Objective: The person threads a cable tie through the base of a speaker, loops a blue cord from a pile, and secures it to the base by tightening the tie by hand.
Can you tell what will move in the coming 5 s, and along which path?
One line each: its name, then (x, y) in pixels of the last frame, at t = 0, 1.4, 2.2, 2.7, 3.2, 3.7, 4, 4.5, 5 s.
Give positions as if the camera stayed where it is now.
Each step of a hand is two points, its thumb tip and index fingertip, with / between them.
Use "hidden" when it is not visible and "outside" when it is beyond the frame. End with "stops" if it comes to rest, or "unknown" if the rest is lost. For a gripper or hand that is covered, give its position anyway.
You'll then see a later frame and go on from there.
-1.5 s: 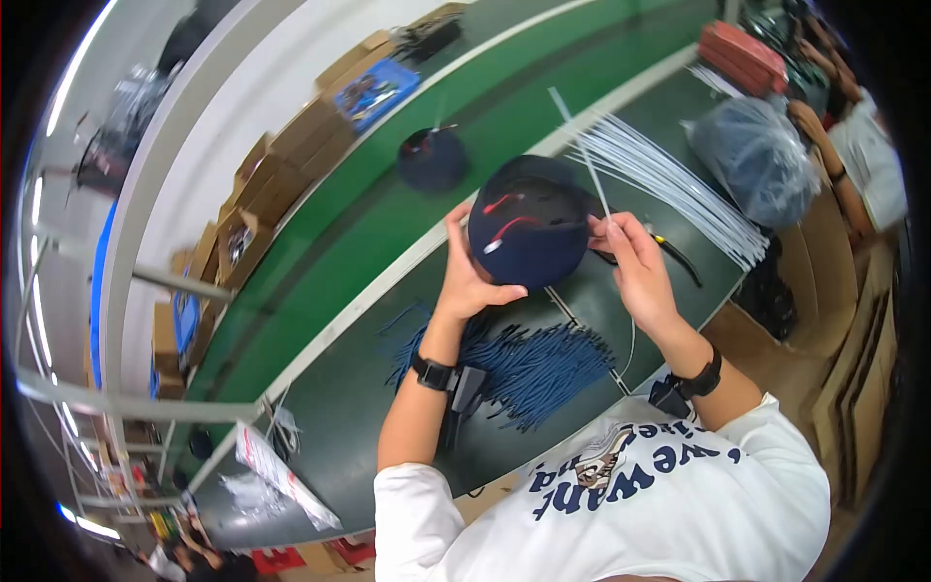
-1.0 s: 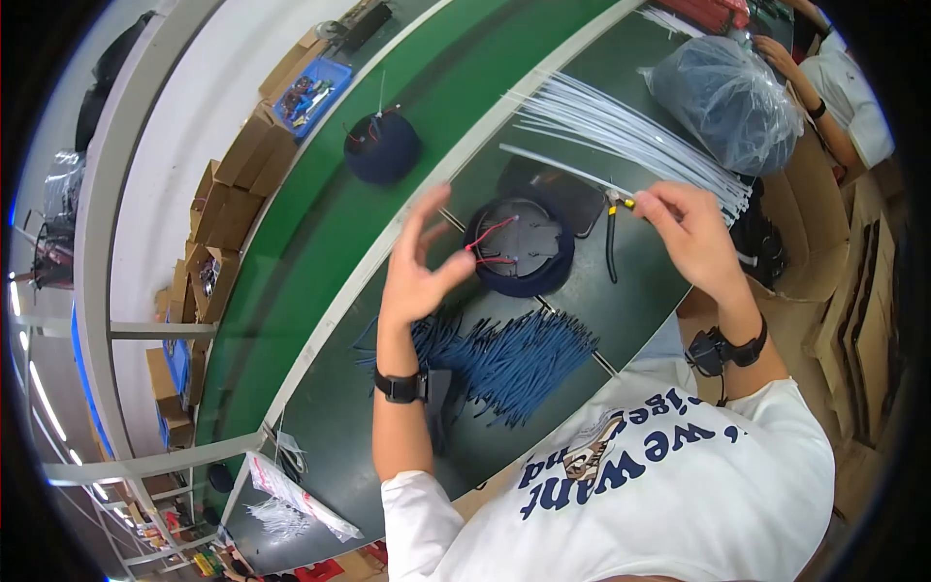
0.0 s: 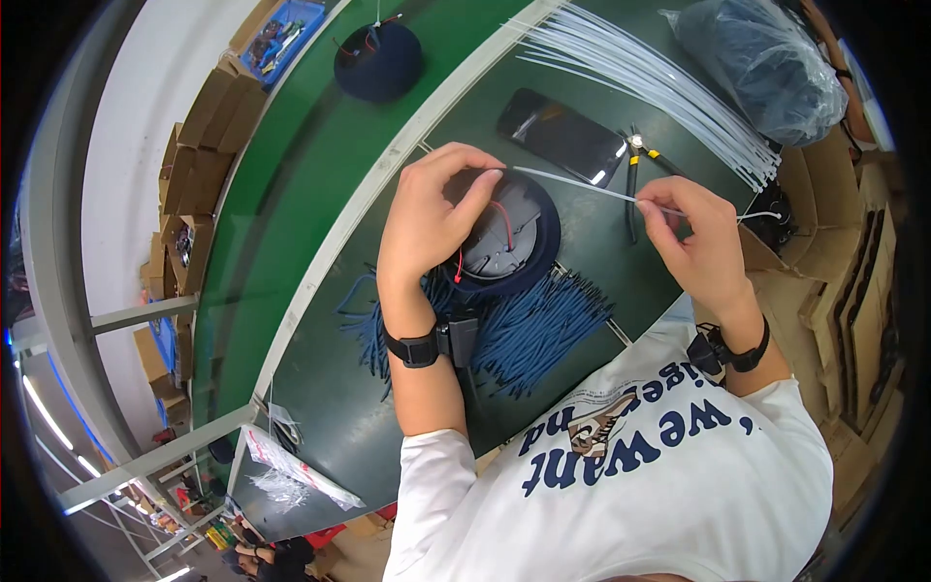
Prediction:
navy fabric-covered round speaker: (500, 233) (502, 236) (508, 240) (506, 244) (509, 241) (511, 235) (512, 239) (511, 243) (518, 249)
white cable tie: (623, 196) (573, 174) (553, 176) (547, 172) (559, 177) (533, 154) (522, 195) (543, 167) (537, 176)
left hand: (490, 178)/(492, 166) (493, 181)/(492, 171) (500, 185)/(502, 171) (507, 182)/(507, 171) (498, 187)/(498, 171) (495, 178)/(498, 164) (500, 178)/(506, 164) (503, 184)/(506, 168) (516, 186)/(517, 171)
right hand: (646, 207)/(644, 198) (602, 183)/(601, 175) (558, 181)/(565, 169) (555, 171)/(565, 164) (572, 178)/(579, 175) (556, 152)/(555, 147) (545, 179)/(545, 179) (562, 165)/(563, 163) (549, 178)/(553, 175)

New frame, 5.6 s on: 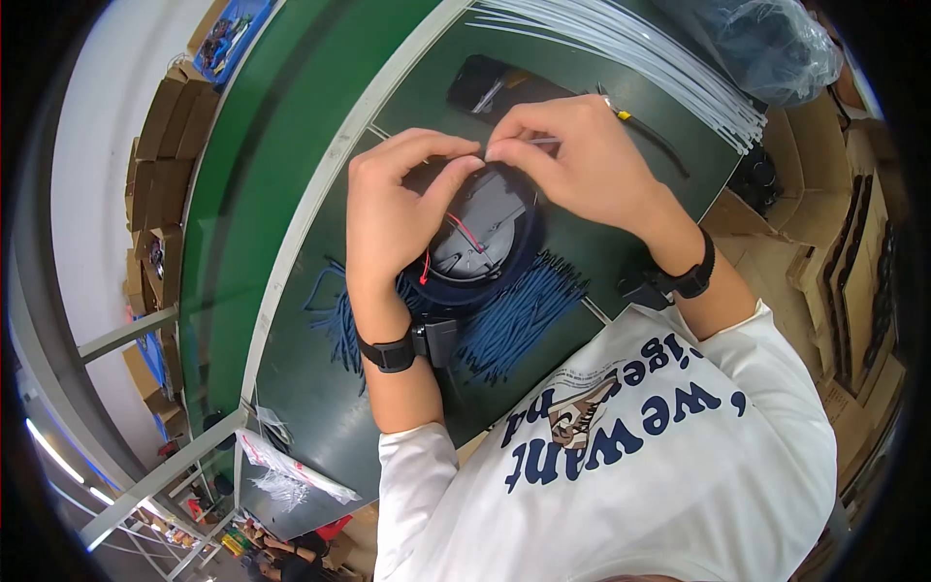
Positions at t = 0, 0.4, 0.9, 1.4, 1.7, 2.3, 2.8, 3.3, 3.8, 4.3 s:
navy fabric-covered round speaker: (479, 233) (476, 229) (476, 229) (455, 217) (418, 192) (428, 200) (415, 186) (415, 186) (426, 197) (427, 201)
white cable tie: (535, 143) (522, 150) (547, 183) (540, 226) (511, 243) (492, 241) (479, 222) (496, 223) (473, 254) (473, 254)
left hand: (469, 162)/(465, 146) (473, 164)/(454, 141) (538, 220)/(535, 204) (501, 269)/(496, 201) (485, 272)/(484, 232) (489, 234)/(454, 189) (474, 225)/(375, 144) (478, 230)/(465, 223) (484, 260)/(368, 162) (476, 258)/(377, 155)
right hand: (499, 146)/(501, 144) (531, 147)/(526, 141) (565, 192)/(556, 184) (558, 229)/(563, 218) (535, 251)/(534, 236) (555, 227)/(566, 218) (553, 209)/(565, 198) (575, 212)/(582, 200) (502, 230)/(423, 114) (495, 247)/(425, 119)

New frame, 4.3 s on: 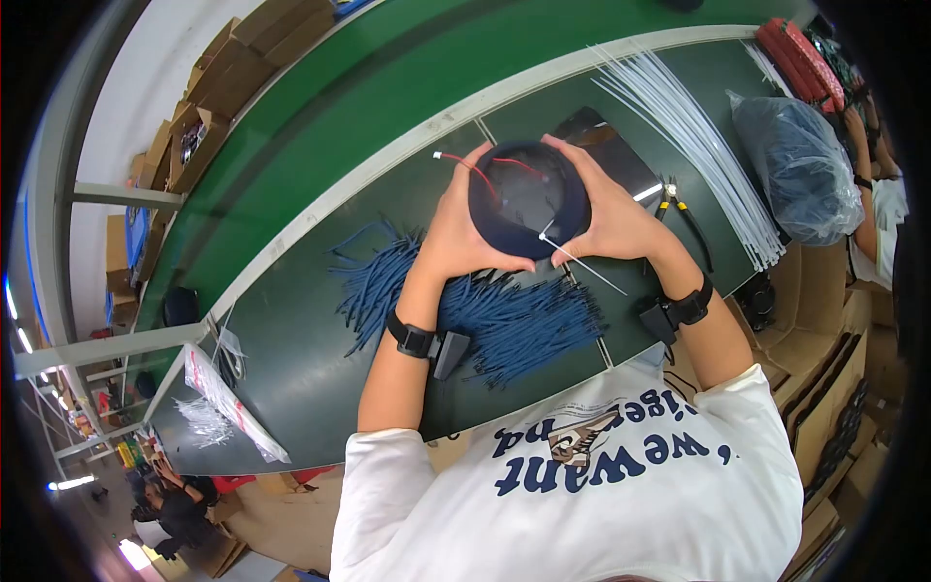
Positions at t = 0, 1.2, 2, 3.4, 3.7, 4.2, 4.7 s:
left hand: (533, 267)/(491, 144) (540, 264)/(508, 154) (531, 264)/(494, 144) (527, 235)/(523, 225) (531, 224)/(520, 218) (502, 207)/(475, 188) (548, 252)/(559, 235)
right hand: (555, 263)/(548, 136) (564, 209)/(549, 140) (566, 261)/(561, 145) (570, 217)/(574, 213) (559, 217)/(564, 205) (565, 187)/(576, 159) (588, 264)/(603, 262)

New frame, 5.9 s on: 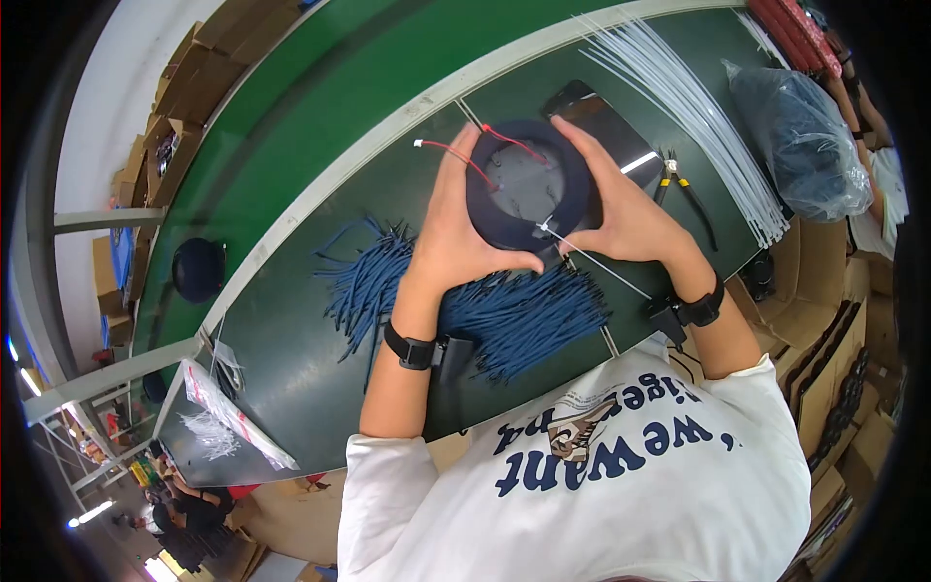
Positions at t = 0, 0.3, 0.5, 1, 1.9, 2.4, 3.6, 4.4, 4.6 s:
blue cord: hidden hidden (509, 293) (577, 254) (555, 255) (605, 228) (572, 280) (570, 262) (572, 265)
left hand: (536, 260)/(472, 131) (478, 295)/(467, 259) (497, 322)/(496, 292) (520, 292)/(527, 303) (546, 254)/(561, 227) (530, 261)/(476, 152) (537, 228)/(503, 230) (544, 224)/(528, 218) (543, 227)/(532, 220)
right hand: (571, 237)/(561, 120) (607, 307)/(596, 293) (537, 309)/(529, 297) (646, 240)/(623, 224) (569, 254)/(565, 241) (588, 228)/(580, 207) (560, 261)/(564, 244) stops

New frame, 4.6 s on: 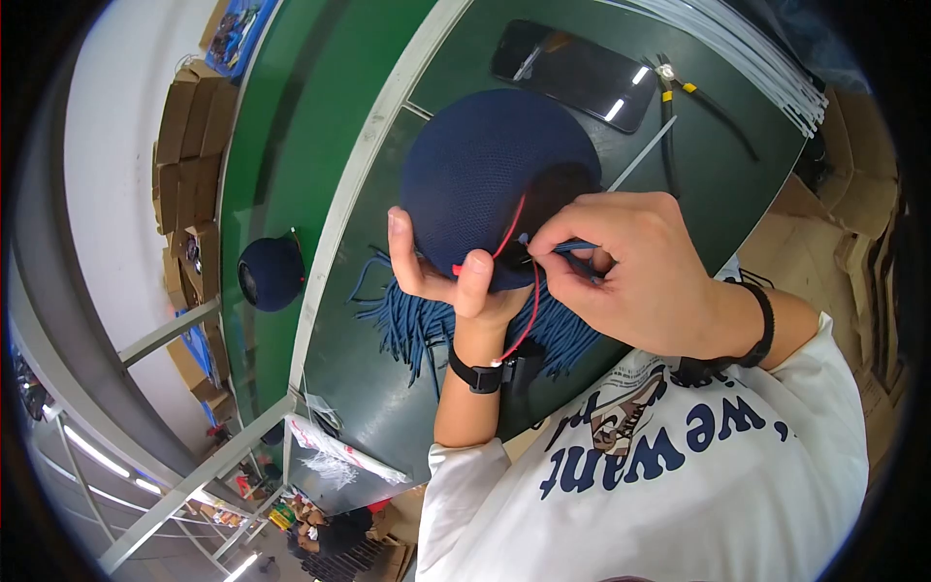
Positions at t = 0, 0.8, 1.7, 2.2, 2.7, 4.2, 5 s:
navy fabric-covered round speaker: (500, 186) (490, 186) (504, 174) (501, 187) (487, 177) outside outside
white cable tie: (637, 159) (637, 159) (637, 159) (561, 221) (561, 232) outside outside
blue cord: (576, 250) (577, 260) (533, 228) (524, 205) hidden hidden hidden
navy fabric-covered round speaker: (271, 272) (271, 272) (271, 272) (271, 272) (271, 272) (287, 182) (386, 179)
white cable tie: hidden hidden hidden hidden hidden outside (671, 68)
left hand: (532, 214)/(478, 251) (525, 209)/(472, 230) (560, 225)/(429, 172) (542, 246)/(446, 126) (554, 234)/(560, 214) (270, 197)/(279, 153) (424, 237)/(334, 147)
right hand: (549, 260)/(549, 249) (542, 248)/(528, 237) (579, 253)/(560, 209) (586, 217)/(602, 207) (583, 224)/(595, 215) outside (734, 120)/(712, 104)

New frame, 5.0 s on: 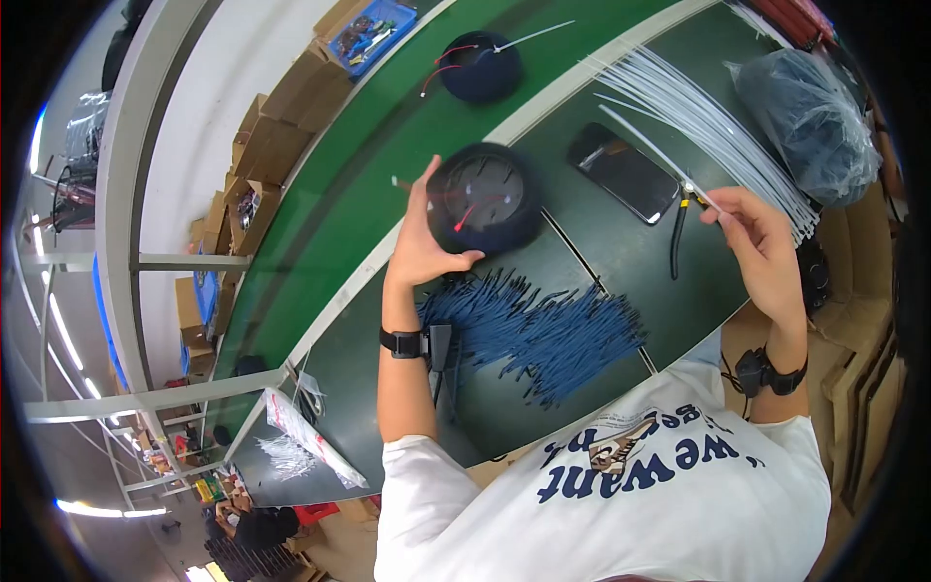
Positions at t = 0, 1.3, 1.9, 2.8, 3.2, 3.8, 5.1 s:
navy fabric-covered round speaker: (483, 199) (564, 241) (566, 242) (569, 243) (566, 245) stops
white cable tie: (684, 178) (654, 243) (651, 247) (645, 240) (636, 234) (708, 251) (708, 235)
left hand: (485, 255)/(443, 166) (581, 199)/(584, 189) (580, 198)/(582, 190) (579, 204)/(586, 192) (578, 202)/(586, 194) (585, 203)/(597, 193) (574, 194)/(582, 182)
right hand: (717, 215)/(706, 204) (669, 269)/(672, 267) (668, 273)/(671, 274) (649, 259)/(657, 260) (651, 246)/(656, 246) (611, 220)/(622, 218) (608, 206)/(613, 203)

